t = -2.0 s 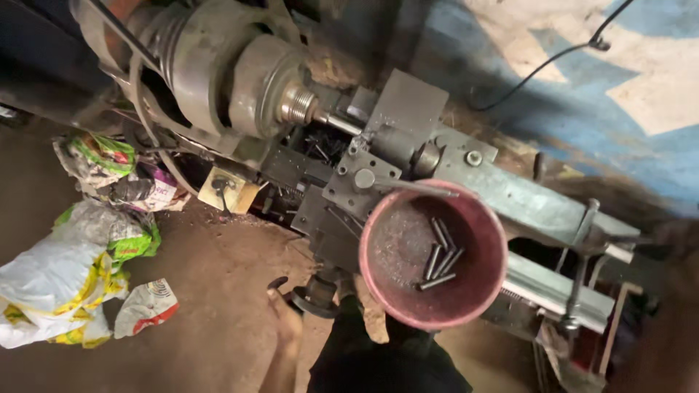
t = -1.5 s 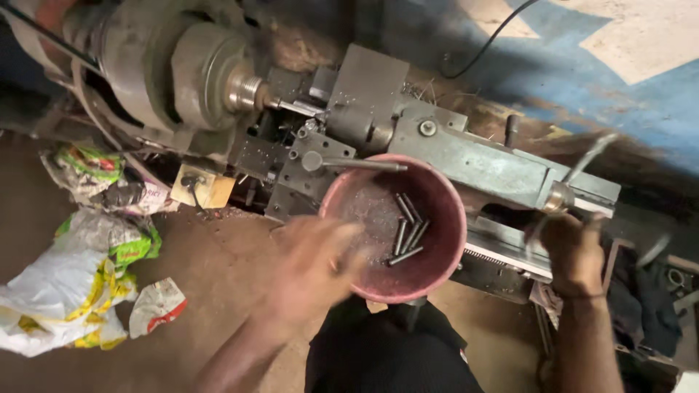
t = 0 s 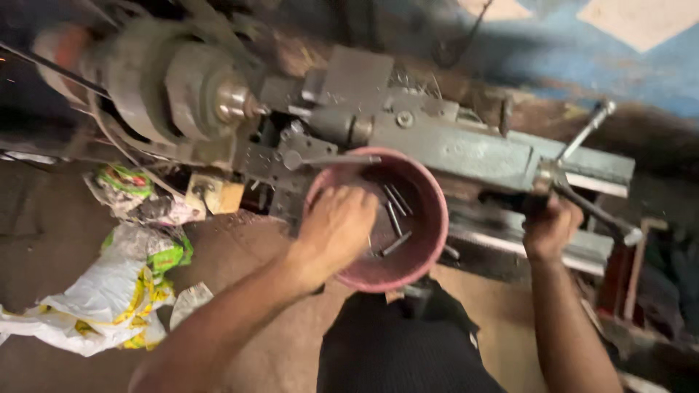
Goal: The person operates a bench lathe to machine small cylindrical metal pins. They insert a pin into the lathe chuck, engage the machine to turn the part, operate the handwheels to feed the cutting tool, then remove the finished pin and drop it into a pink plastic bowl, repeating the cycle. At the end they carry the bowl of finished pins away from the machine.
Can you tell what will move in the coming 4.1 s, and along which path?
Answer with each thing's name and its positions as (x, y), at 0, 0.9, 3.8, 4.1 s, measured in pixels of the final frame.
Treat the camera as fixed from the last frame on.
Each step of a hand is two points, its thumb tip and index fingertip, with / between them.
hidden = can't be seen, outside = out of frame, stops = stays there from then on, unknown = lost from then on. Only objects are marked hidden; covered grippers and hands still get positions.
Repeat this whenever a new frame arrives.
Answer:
left hand: (366, 215)/(369, 205) (283, 116)/(289, 115) (303, 270)/(285, 264) (278, 278)/(297, 280)

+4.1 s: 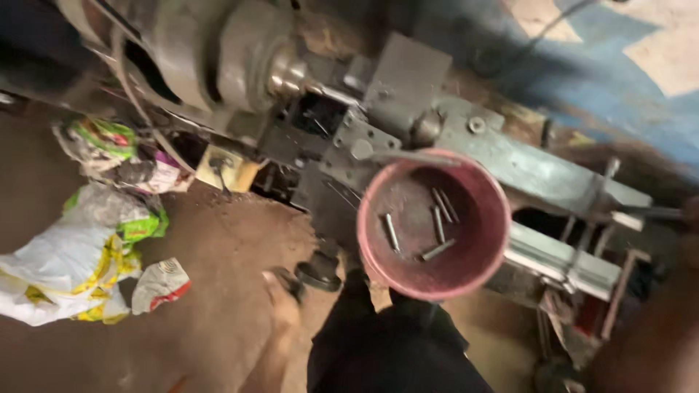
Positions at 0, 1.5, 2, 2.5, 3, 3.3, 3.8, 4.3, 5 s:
small steel pin: (391, 233) (359, 97) (349, 98) (345, 98) (348, 96) (337, 95) stops
left hand: (286, 268)/(303, 272) (355, 93)/(363, 82) (325, 96)/(339, 96) (327, 96)/(338, 96) (333, 99)/(343, 89) (302, 152)/(291, 140) (316, 283)/(304, 297) (296, 275)/(311, 261) (306, 262)/(305, 265)

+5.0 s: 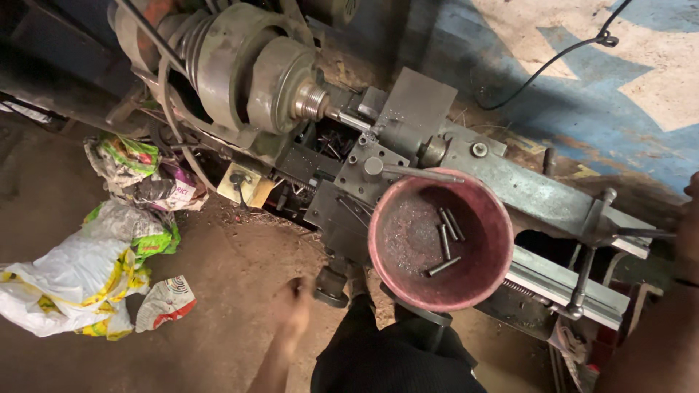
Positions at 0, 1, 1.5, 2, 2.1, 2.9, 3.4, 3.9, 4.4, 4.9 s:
small steel pin: (444, 241) (460, 250) (469, 256) (369, 121) (364, 123) (364, 122) (352, 120) stops
left hand: (315, 277)/(313, 281) (439, 267)/(440, 263) (455, 254)/(461, 241) (358, 117)/(366, 110) (348, 121)/(355, 119) (352, 119)/(351, 119) (287, 231)/(280, 226) (338, 298)/(340, 291) (325, 296)/(323, 286) (307, 265)/(323, 274)
right hand: (695, 179)/(679, 189) (622, 243)/(569, 251) (614, 245)/(568, 239) (575, 243)/(568, 243) (577, 244)/(575, 240) outside/(663, 331) outside (696, 177)/(682, 191) outside/(676, 192) outside/(681, 191)

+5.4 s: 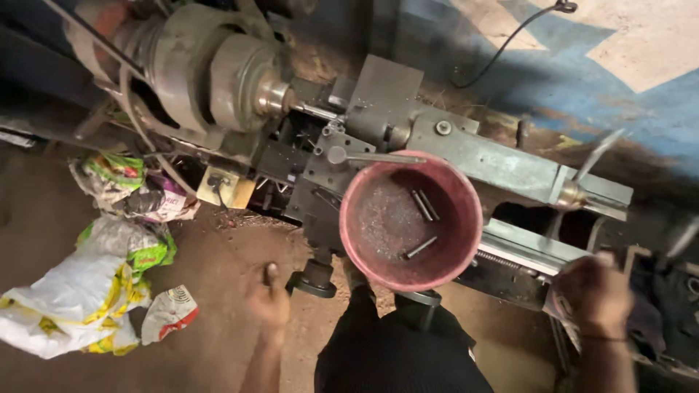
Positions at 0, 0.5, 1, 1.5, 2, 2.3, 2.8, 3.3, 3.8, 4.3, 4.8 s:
small steel pin: (421, 247) (407, 206) (388, 152) (325, 111) (326, 111) (325, 112) (319, 110) stops
left hand: (272, 261)/(271, 259) (417, 248)/(416, 245) (390, 166)/(395, 148) (302, 111)/(316, 101) (296, 112)/(311, 107) (295, 111)/(309, 107) (289, 160)/(279, 140) (285, 269)/(298, 273) (301, 275)/(311, 285) (339, 296)/(332, 296) (303, 279)/(314, 269)
right hand: (620, 258)/(580, 275) (580, 206)/(541, 207) (552, 211)/(550, 207) (553, 202)/(559, 194) (572, 178)/(580, 161) (580, 242)/(582, 245) (687, 296)/(672, 272) outside/(679, 111) (564, 191)/(541, 204) (566, 201)/(540, 218) (563, 202)/(538, 217)

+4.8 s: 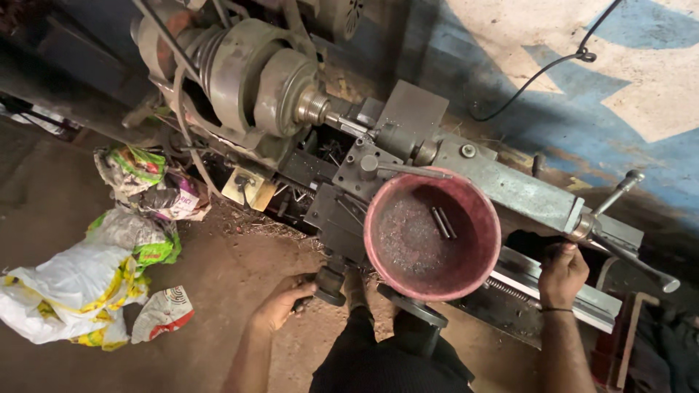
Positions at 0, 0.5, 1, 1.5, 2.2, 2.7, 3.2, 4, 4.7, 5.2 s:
spoked tailstock feed handle: (587, 225) (587, 226) (586, 227) (585, 227) (583, 231) (582, 231) (580, 231) (583, 231) (567, 236) (577, 233)
small steel pin: (440, 223) (440, 223) (440, 223) (440, 223) hidden hidden hidden (362, 130) (364, 131) (350, 127)
left hand: (313, 285)/(323, 278) (347, 305)/(299, 271) (310, 273)/(313, 274) (311, 281)/(303, 290) (444, 238)/(430, 225) (428, 232)/(421, 223) (425, 225)/(426, 222) (343, 129)/(347, 127) (353, 125)/(347, 126) (304, 189)/(297, 175)
right hand: (574, 238)/(548, 250) (571, 239)/(547, 252) (559, 229)/(550, 246) outside/(689, 169) (589, 203)/(597, 197) (584, 203)/(591, 198) (585, 205)/(589, 198) (578, 213)/(584, 199) (649, 343)/(632, 331) (562, 251)/(545, 271)

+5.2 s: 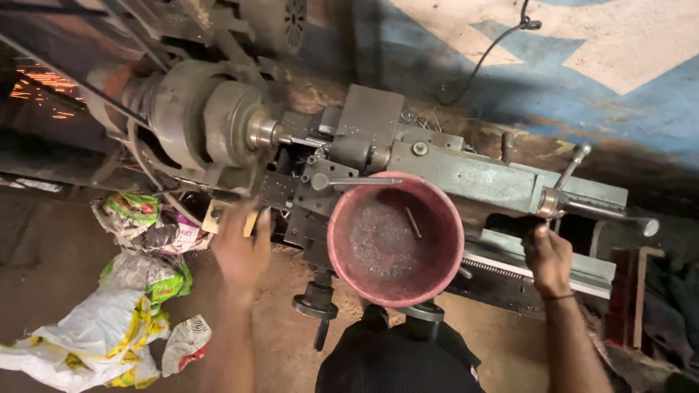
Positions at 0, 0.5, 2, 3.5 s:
left hand: (266, 214)/(256, 203) (329, 313)/(326, 302) (333, 315)/(292, 288) (304, 276)/(292, 271)
right hand: (543, 223)/(531, 245) (558, 235)/(539, 250) (557, 233)/(538, 250) (626, 152)/(645, 139)

